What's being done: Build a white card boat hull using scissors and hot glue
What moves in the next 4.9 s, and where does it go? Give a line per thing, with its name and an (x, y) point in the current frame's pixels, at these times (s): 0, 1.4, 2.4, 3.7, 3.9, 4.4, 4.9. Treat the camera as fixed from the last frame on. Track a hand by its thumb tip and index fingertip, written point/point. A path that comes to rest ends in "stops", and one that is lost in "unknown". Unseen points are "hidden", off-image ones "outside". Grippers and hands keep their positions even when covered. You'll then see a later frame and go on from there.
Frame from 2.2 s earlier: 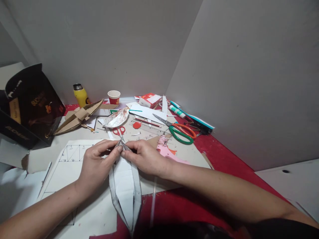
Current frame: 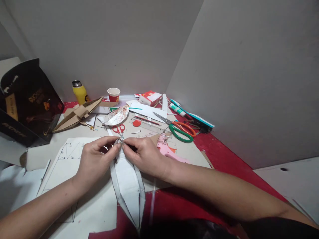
white card boat hull: (128, 184) (129, 184) (142, 165) (134, 162) stops
brown cardboard boat: (78, 114) (78, 114) (78, 114) (78, 114) (78, 114) (75, 117) (104, 122)
left hand: (119, 144)/(120, 139) (119, 145)/(121, 145) (104, 133)/(104, 140) (107, 138)/(106, 143) (92, 129)/(90, 118) (89, 121)/(85, 113) (111, 149)/(121, 131)
right hand: (125, 146)/(125, 155) (128, 148)/(131, 157) (134, 134)/(137, 140) (131, 147)/(136, 148) (132, 148)/(132, 150) (137, 146)/(132, 141) (126, 119)/(121, 118)

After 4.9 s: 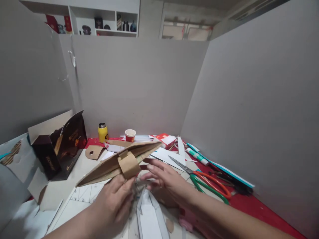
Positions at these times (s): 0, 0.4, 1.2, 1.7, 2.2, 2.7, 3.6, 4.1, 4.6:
white card boat hull: (151, 219) (153, 222) outside outside outside outside outside outside (154, 235)
brown cardboard boat: (124, 163) (151, 153) (158, 195) (144, 218) (143, 222) (144, 226) (131, 209) (115, 187) (109, 180)
left hand: (128, 196)/(140, 178) (136, 225)/(149, 209) (125, 173)/(120, 181) (127, 174)/(120, 189) (136, 187)/(138, 182) (141, 201)/(146, 188) (131, 182)/(131, 175) (113, 169)/(114, 160) unknown
right hand: (146, 165)/(140, 162) (160, 148)/(157, 152) (161, 168)/(160, 172) (144, 194)/(144, 197) (140, 199)/(136, 198) (145, 209)/(134, 201) (149, 185)/(150, 190) (153, 189)/(165, 203) (155, 205)/(157, 204)

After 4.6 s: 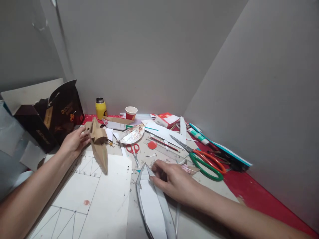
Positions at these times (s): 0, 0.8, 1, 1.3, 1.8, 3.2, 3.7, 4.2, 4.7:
white card boat hull: (154, 204) (151, 201) (144, 202) (138, 202) (142, 200) (142, 209) (142, 212) (142, 213) (141, 206)
brown cardboard boat: (107, 155) (95, 144) stops
right hand: (154, 177)/(155, 176) (157, 175)/(155, 175) (150, 177)/(147, 179) (143, 178)/(140, 182) (145, 169)/(151, 176) (141, 174)/(146, 185) (139, 176)/(147, 186) (139, 174)/(146, 187) (143, 174)/(141, 179)

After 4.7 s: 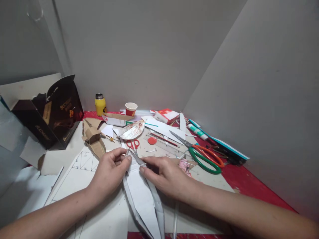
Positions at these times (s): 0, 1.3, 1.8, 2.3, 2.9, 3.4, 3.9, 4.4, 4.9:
white card boat hull: (143, 198) (141, 198) (141, 200) (138, 200) (138, 202) (138, 204) (139, 201) (139, 197) (139, 203)
left hand: (134, 156)/(134, 158) (139, 161)/(144, 162) (146, 169)/(150, 170) (135, 162)/(139, 163) (136, 161)/(140, 162) (138, 161)/(140, 162) (136, 158)/(133, 154) (138, 158)/(142, 155) (134, 162)/(138, 166)
right hand: (143, 168)/(142, 173) (141, 165)/(143, 169) (141, 162)/(136, 166) (142, 163)/(139, 168) (142, 163)/(141, 170) (142, 164)/(141, 172) (141, 163)/(141, 168) (143, 158)/(141, 161) (142, 161)/(140, 166)

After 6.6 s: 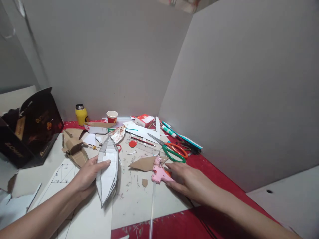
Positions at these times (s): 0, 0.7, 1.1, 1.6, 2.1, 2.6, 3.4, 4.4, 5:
white card boat hull: (108, 171) (106, 186) (109, 192) (147, 201) (150, 201) stops
pink hot glue gun: (161, 174) (187, 165) (198, 161) stops
teal and white card with STT lettering: (142, 131) (142, 131) (142, 131) (142, 131) (142, 131) (148, 119) (159, 96) (140, 162) (149, 159)
long teal card strip: hidden hidden hidden hidden hidden hidden hidden (205, 195) (226, 222)
left hand: (114, 162)/(113, 158) (116, 170)/(115, 156) (116, 165)/(115, 150) (116, 163)/(116, 164) (98, 128)/(97, 125) (111, 142)/(107, 151) (115, 145)/(110, 157) (134, 163)/(136, 149) (145, 156)/(146, 152)

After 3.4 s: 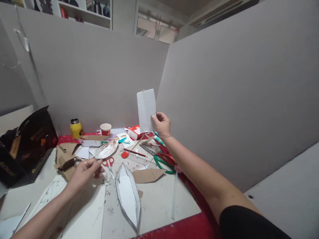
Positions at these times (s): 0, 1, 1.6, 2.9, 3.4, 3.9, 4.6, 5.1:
teal and white card with STT lettering: (147, 111) (129, 176) (137, 173) (129, 179) (127, 178) (125, 172) (72, 135) (92, 139)
long teal card strip: hidden (186, 204) (200, 229) outside outside (196, 236) (221, 189) (183, 154)
left hand: (105, 159)/(101, 170) (120, 176)/(124, 162) (130, 169)/(133, 165) (135, 167)/(130, 175) (134, 163)/(129, 173) (114, 147)/(117, 156) (68, 122)/(71, 120) (95, 149)/(107, 143)
right hand: (150, 115)/(150, 113) (155, 161)/(148, 147) (145, 181)/(146, 188) (140, 203)/(135, 195) (137, 202)/(129, 186) (145, 180)/(142, 152) (189, 147)/(180, 141) (165, 137)/(160, 130)

